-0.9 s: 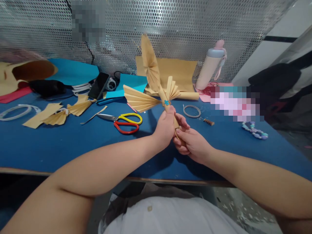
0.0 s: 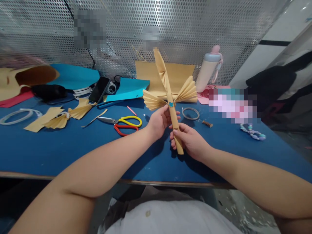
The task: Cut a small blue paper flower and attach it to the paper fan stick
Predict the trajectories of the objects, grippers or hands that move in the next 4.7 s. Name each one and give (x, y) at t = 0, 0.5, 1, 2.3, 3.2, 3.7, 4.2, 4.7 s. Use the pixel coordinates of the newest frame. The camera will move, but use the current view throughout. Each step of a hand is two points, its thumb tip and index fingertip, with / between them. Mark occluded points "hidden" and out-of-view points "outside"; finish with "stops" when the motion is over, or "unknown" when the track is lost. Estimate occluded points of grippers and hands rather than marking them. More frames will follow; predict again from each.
tan pleated paper fan stick: (171, 102) (173, 105) (182, 113) (168, 123) (168, 122) (168, 122) (169, 122) (156, 112)
small blue paper flower: (171, 104) (173, 106) (182, 114) (171, 129) (172, 130) (172, 131) (174, 132) hidden
left hand: (167, 105)/(175, 109) (172, 104)/(177, 109) (181, 112)/(187, 115) (172, 117)/(171, 119) (173, 116)/(172, 118) (173, 118)/(172, 118) (173, 116)/(170, 117) (161, 108)/(160, 109)
right hand: (172, 130)/(171, 128) (184, 112)/(181, 116) (185, 114)/(186, 113) (173, 129)/(177, 129) (174, 128)/(176, 132) (174, 130)/(175, 130) (177, 130)/(177, 133) (179, 125)/(181, 126)

